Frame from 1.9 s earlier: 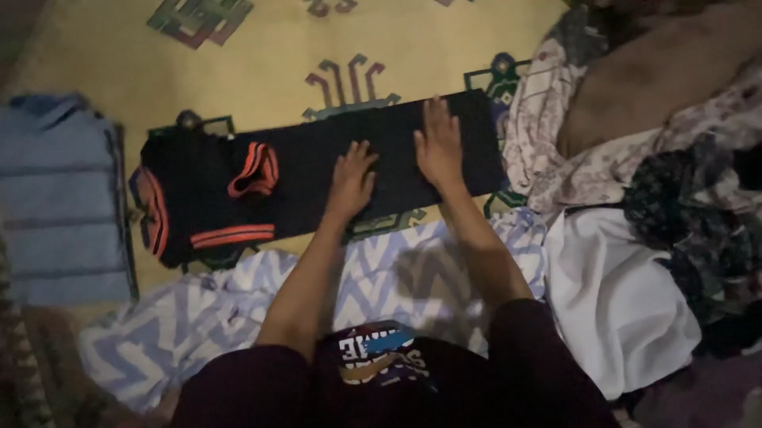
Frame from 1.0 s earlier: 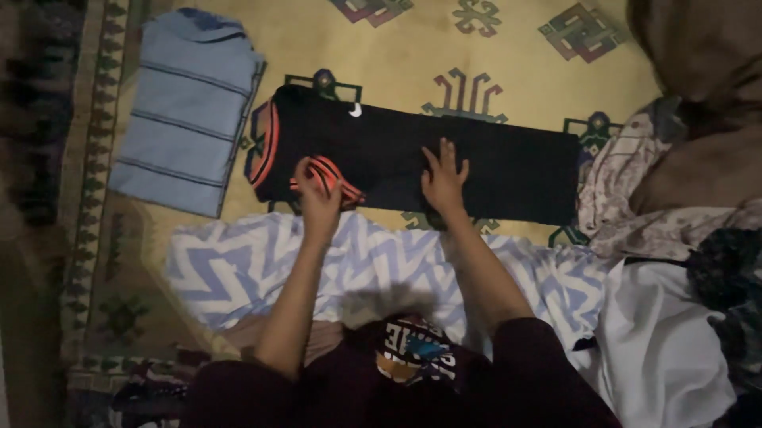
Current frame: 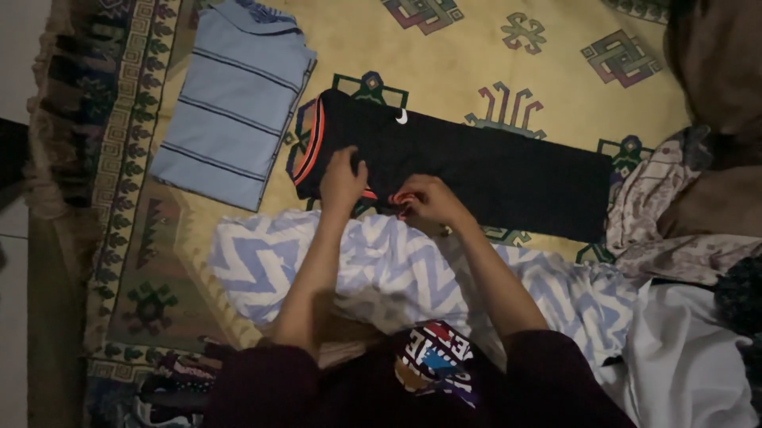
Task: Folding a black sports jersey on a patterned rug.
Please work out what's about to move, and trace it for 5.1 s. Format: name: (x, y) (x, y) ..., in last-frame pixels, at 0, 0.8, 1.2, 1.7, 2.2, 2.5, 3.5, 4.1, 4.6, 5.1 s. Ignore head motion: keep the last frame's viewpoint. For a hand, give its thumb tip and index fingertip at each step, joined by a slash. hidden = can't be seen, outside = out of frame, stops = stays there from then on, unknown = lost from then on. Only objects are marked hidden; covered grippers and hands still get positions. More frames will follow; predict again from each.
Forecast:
black sports jersey with orange trim: (450, 171) (454, 187) (456, 190) (462, 186) (462, 186) (462, 186) (470, 180) (461, 186) stops
left hand: (361, 159)/(353, 145) (343, 126)/(332, 134) (328, 128)/(326, 133) (363, 138)/(352, 111) (392, 175)/(377, 132) (390, 178)/(369, 123) (337, 103)/(333, 106) (400, 169)/(396, 140) (423, 175)/(420, 145) (462, 196)/(472, 169)
right hand: (407, 202)/(399, 196) (430, 191)/(462, 160) (427, 193)/(462, 161) (436, 197)/(475, 162) (401, 161)/(406, 132) (428, 161)/(432, 135) (408, 153)/(415, 123) (479, 180)/(492, 155) (507, 228)/(504, 204) (534, 214)/(549, 194)

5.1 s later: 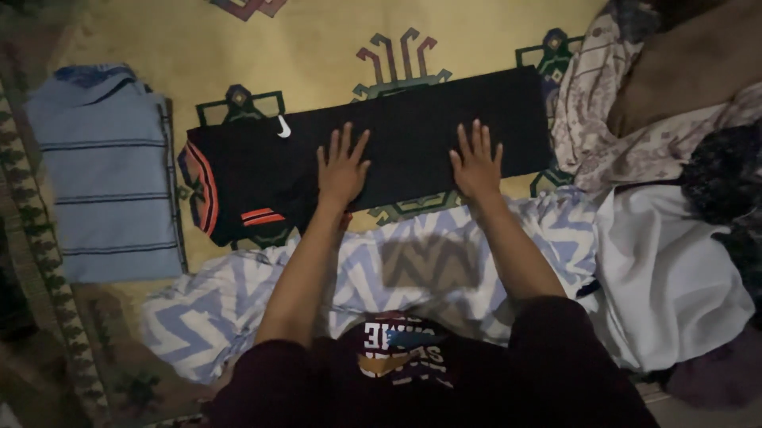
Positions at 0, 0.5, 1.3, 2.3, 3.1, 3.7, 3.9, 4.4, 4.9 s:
black sports jersey with orange trim: (369, 153) (369, 153) (369, 153) (369, 153) (369, 153) (369, 153) (369, 153) (332, 152) (331, 153)
left hand: (369, 162)/(366, 130) (373, 156)/(363, 123) (393, 158)/(379, 122) (417, 161)/(414, 132) (414, 168)/(399, 134) (336, 193)/(314, 163) (330, 223)/(315, 193) (296, 218)/(291, 209) (305, 213)/(277, 203)
right hand: (452, 151)/(461, 124) (446, 140)/(465, 109) (490, 111)/(500, 81) (457, 117)/(466, 79) (507, 98)/(525, 69) (370, 164)/(361, 134) (395, 149)/(394, 120) (304, 225)/(293, 199) (301, 220)/(311, 201)

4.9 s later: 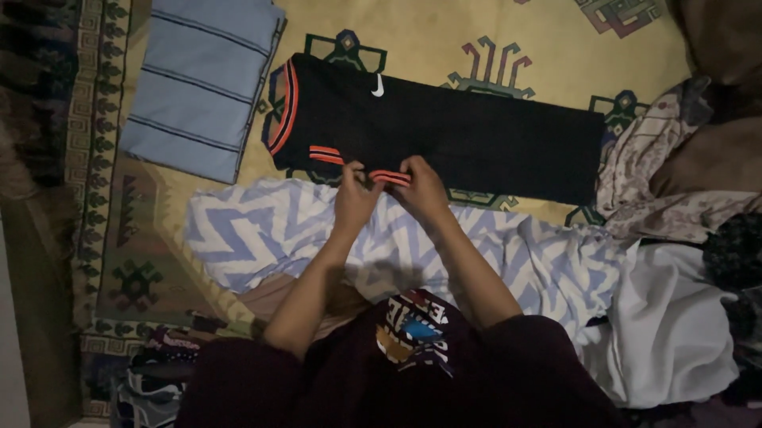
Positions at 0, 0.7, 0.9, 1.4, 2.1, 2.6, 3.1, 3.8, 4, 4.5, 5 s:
black sports jersey with orange trim: (436, 136) (438, 136) (440, 134) (438, 138) (439, 150) (439, 155) (442, 153) (445, 150) stops
left hand: (385, 183)/(361, 165) (385, 186)/(370, 165) (352, 175)/(352, 160) (357, 184)/(361, 175) (358, 124)/(345, 108) (349, 152)/(337, 150) (356, 171)/(336, 165) (337, 160)/(329, 153) (347, 161)/(335, 154) (347, 138)/(341, 135) (369, 152)/(353, 115)
right hand: (388, 186)/(406, 172) (398, 176)/(397, 162) (403, 176)/(400, 161) (419, 187)/(410, 177) (412, 129)/(427, 101) (424, 135)/(429, 133) (410, 169)/(430, 161) (434, 162)/(434, 156) (416, 166)/(430, 155) (427, 137)/(436, 126) (426, 119)/(437, 107)

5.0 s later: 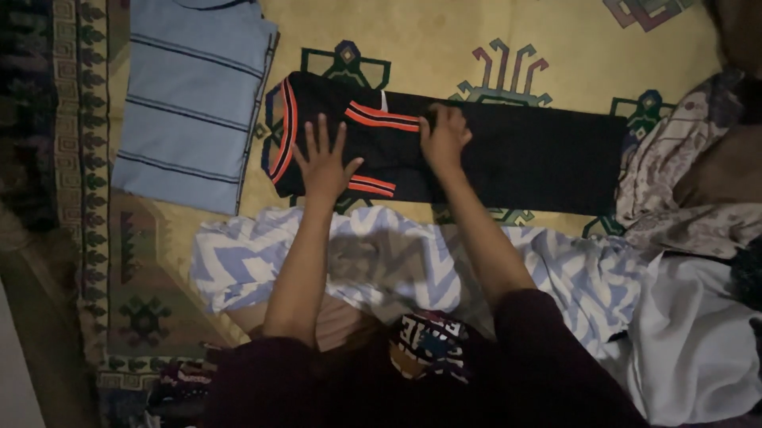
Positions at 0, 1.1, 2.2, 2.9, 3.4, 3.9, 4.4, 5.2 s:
left hand: (362, 158)/(344, 120) (330, 140)/(319, 119) (384, 161)/(366, 122) (411, 170)/(406, 133) (419, 180)/(423, 171) (418, 180)/(428, 168) (441, 186)/(453, 164) (474, 170)/(486, 142)
right hand: (421, 119)/(432, 106) (374, 153)/(374, 120) (445, 151)/(454, 122) (463, 165)/(476, 137) (477, 185)/(474, 177) (494, 190)/(484, 178) (563, 175)/(595, 163) (486, 151)/(498, 121)

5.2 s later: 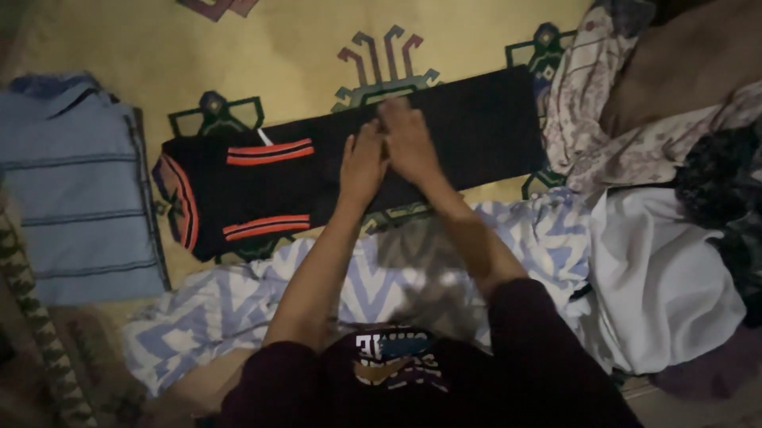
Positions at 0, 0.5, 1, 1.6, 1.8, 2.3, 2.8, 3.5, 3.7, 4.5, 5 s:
black sports jersey with orange trim: (357, 160) (357, 160) (357, 160) (357, 160) (357, 160) (357, 160) (325, 155) (323, 148) (334, 140) (341, 142) (349, 143)
left hand: (384, 159)/(383, 129) (395, 169)/(367, 120) (403, 194)/(398, 157) (309, 208)/(298, 179) (293, 210)/(276, 183) (244, 214)/(232, 198) (157, 199)/(153, 196) (140, 196)/(137, 199) (185, 209)/(149, 208) (218, 174)/(169, 177) (230, 187)/(205, 174)
right hand: (386, 138)/(383, 105) (468, 105)/(479, 75) (472, 114)/(483, 82) (401, 148)/(403, 113) (337, 173)/(328, 142) (336, 151)/(337, 124) (167, 170)/(155, 133) (150, 182)/(138, 146) (194, 202)/(180, 169) (253, 205)/(237, 187) (306, 189)/(296, 180)

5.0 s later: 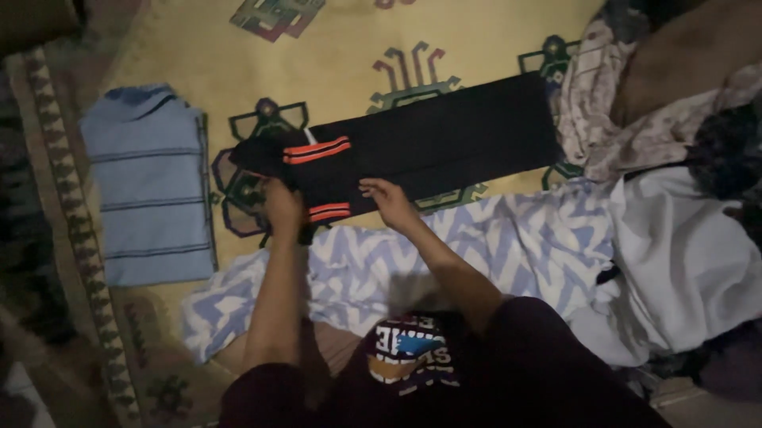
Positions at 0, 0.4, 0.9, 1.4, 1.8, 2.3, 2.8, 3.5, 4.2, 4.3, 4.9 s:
black sports jersey with orange trim: (402, 151) (429, 134) (435, 125) (437, 131) (419, 146) (401, 154) (399, 147) (390, 144) (397, 143) stops
left hand: (298, 188)/(278, 176) (345, 138)/(332, 113) (462, 123)/(448, 105) (373, 148)/(357, 147) (356, 172)/(344, 167) (355, 186)/(338, 170) (352, 188)/(340, 194) (355, 200)/(325, 179) (350, 208)/(346, 202) (349, 206)/(344, 203) (355, 207)/(348, 202)
right hand: (369, 188)/(359, 180) (419, 131)/(407, 119) (445, 114)/(423, 106) (453, 127)/(432, 116) (434, 157)/(420, 147) (443, 135)/(452, 111) (478, 111)/(468, 99) (466, 126)/(473, 121) (485, 136)/(487, 137) (488, 135)/(490, 134) (409, 191)/(404, 197)

